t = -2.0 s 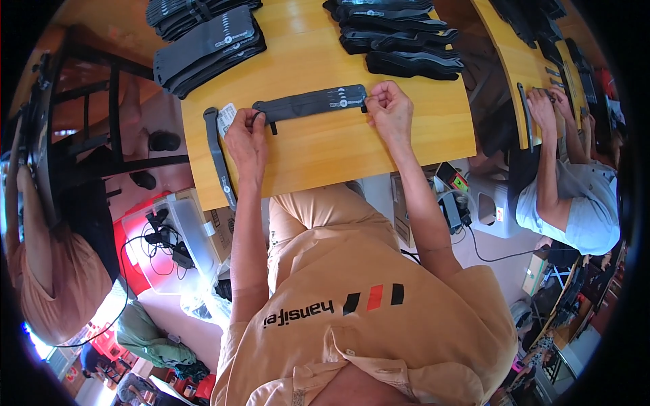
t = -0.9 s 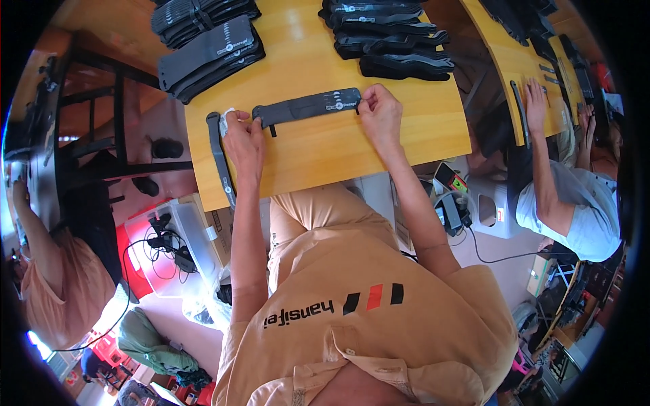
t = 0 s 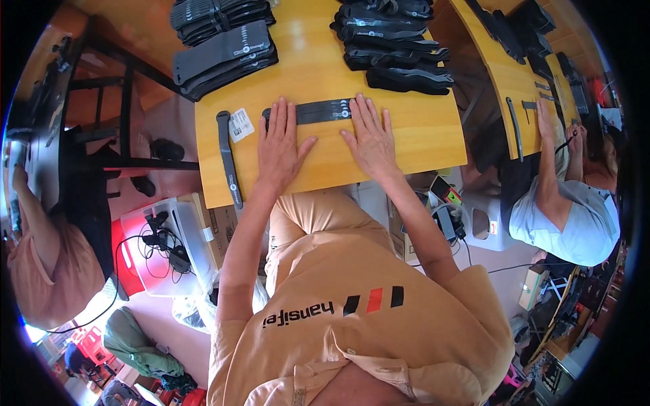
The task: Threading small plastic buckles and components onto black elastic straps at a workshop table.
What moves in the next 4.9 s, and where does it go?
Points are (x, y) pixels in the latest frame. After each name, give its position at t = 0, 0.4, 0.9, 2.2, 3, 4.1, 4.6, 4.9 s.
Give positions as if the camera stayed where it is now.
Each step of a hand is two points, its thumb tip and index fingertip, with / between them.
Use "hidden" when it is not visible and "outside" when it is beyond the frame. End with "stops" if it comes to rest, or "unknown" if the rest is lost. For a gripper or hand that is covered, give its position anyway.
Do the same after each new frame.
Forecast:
black hook-and-loop strap stack: (227, 159) (228, 145) (242, 169) (251, 171) (246, 170) (250, 172) (248, 176) (252, 171)
left hand: (313, 137)/(293, 103) (252, 154)/(219, 137) (254, 172)/(253, 174) (282, 192)/(283, 181) (290, 198)/(284, 189) (299, 208)/(293, 190) (298, 208)/(293, 191) (296, 203)/(296, 201)
right hand: (344, 133)/(357, 100) (388, 118)/(384, 109) (307, 184)/(300, 171) (302, 200)/(296, 194) (305, 208)/(302, 204) stops

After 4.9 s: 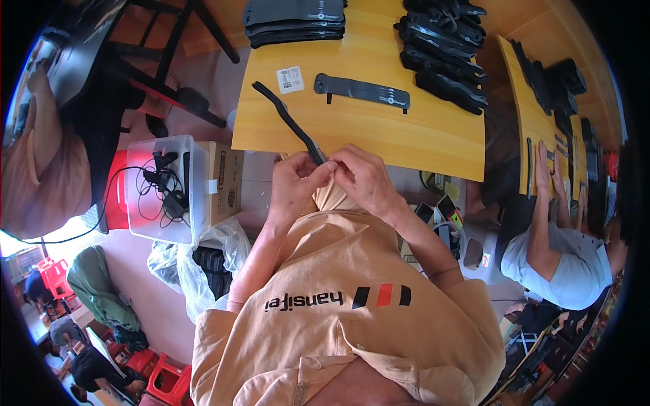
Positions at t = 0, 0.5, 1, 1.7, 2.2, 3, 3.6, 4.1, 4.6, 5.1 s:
black hook-and-loop strap stack: (291, 124) (289, 127) (294, 140) (310, 162) (305, 160) (330, 178) (252, 188) (269, 110) (265, 103) (265, 103)
black strap with white logo: hidden hidden hidden hidden hidden (366, 161) (548, 138) (495, 125) (423, 170) (360, 170)
left hand: (328, 164)/(326, 164) (317, 167)/(318, 181) (308, 174)/(308, 193) (306, 192)/(305, 215) (310, 172)/(309, 201) (293, 203)/(278, 230) (217, 245)/(207, 245) (270, 139)/(283, 167) (364, 155)/(360, 122) (339, 181)/(339, 182)
right hand: (336, 167)/(336, 162) (325, 168)/(327, 164) (318, 183)/(327, 174) (322, 197)/(336, 208) (324, 175)/(338, 186) (395, 133)/(402, 154) (563, 143)/(557, 152) (518, 136)/(513, 133) (422, 173)/(414, 163) (402, 162)/(399, 151)

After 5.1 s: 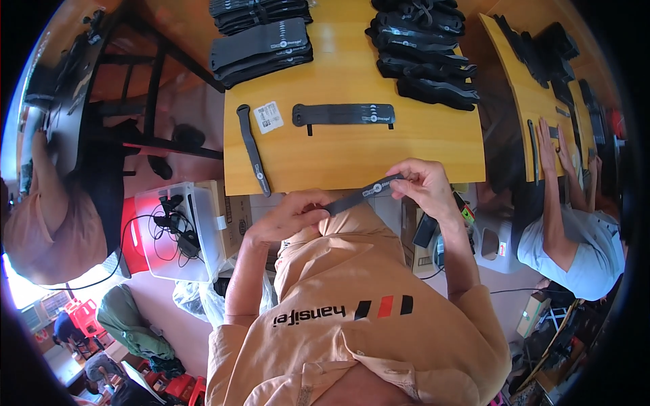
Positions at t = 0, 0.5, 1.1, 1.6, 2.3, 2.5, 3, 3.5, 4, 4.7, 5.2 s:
black strap with white logo: (350, 200) (338, 142) (345, 122) stops
left hand: (330, 215)/(332, 214) (301, 144)/(302, 147) (300, 120)/(295, 120) (300, 121)/(295, 121) (299, 122)/(294, 122) (299, 122)/(294, 122) (298, 120)/(292, 121) (300, 121)/(294, 122) (299, 120)/(293, 122) (301, 120)/(293, 120) (286, 119)/(280, 112)
right hand: (393, 183)/(388, 173) (390, 142)/(388, 138) (391, 122)/(391, 118) (393, 126)/(392, 120) (395, 124)/(397, 120) stops

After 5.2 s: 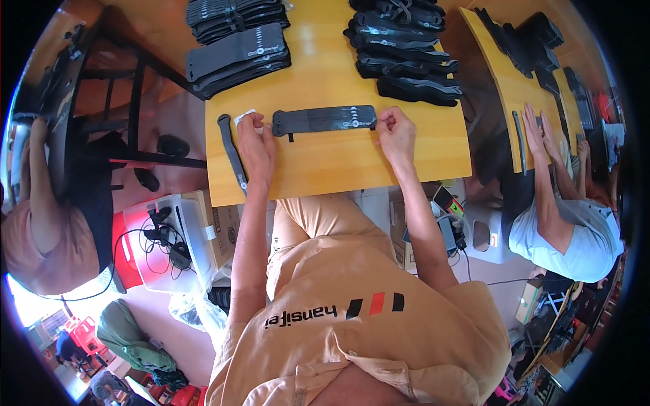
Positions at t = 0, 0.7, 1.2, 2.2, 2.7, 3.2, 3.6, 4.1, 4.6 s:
black hook-and-loop strap stack: (233, 154) (233, 154) (233, 154) (240, 151) (266, 175) (272, 178) (265, 183) (243, 193) (237, 186)

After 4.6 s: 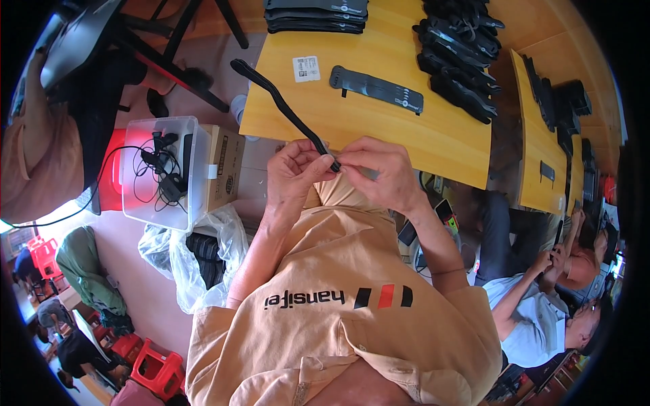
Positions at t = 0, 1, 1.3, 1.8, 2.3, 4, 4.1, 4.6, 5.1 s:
black hook-and-loop strap stack: (287, 112) (282, 114) (283, 111) (284, 117) (286, 118) (271, 130) (284, 123) (286, 117) (292, 137)
left hand: (327, 156)/(324, 144) (334, 161)/(324, 136) (333, 161)/(326, 132) (327, 163)/(321, 138) (329, 165)/(325, 141) (307, 162)/(291, 176) (305, 160)/(292, 173) (300, 159)/(291, 172) (294, 169)/(292, 189)
right hand: (349, 167)/(344, 158) (344, 165)/(343, 157) (343, 165)/(342, 156) (343, 165)/(338, 157) (342, 165)/(339, 160) (309, 164)/(307, 162) (309, 164)/(308, 160) (309, 159)/(311, 153) (299, 182)/(313, 175)

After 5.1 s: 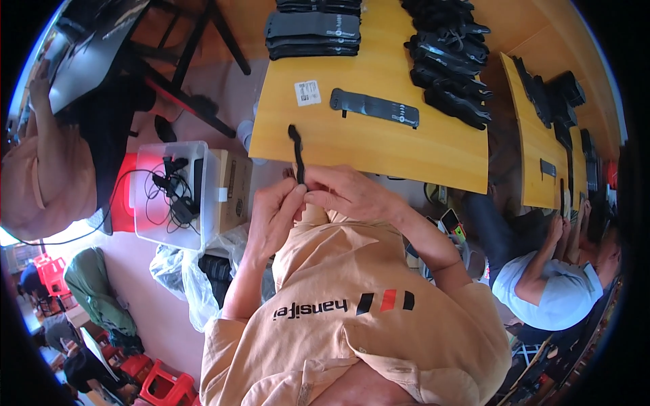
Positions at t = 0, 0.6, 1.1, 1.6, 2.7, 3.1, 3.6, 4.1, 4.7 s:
black hook-and-loop strap stack: (299, 157) (309, 170) (311, 187) (287, 201) (277, 119) stops
black strap with white logo: hidden hidden hidden (431, 162) (484, 145) (427, 179) (376, 153) (370, 119) (369, 119)
left hand: (302, 187)/(300, 206) (300, 182)/(306, 201) (297, 186)/(292, 218) (203, 214)/(196, 244) (270, 155)/(276, 180) (414, 171)/(409, 137) (338, 155)/(338, 160) (331, 110)/(328, 113) (332, 109)/(326, 108)
right hand: (307, 199)/(319, 192) (322, 176)/(326, 192) (322, 182)/(330, 198) (503, 142)/(504, 145) (523, 171)/(521, 161) (444, 182)/(443, 171) (427, 152)/(424, 147) (414, 131)/(413, 128) (412, 129)/(413, 126)

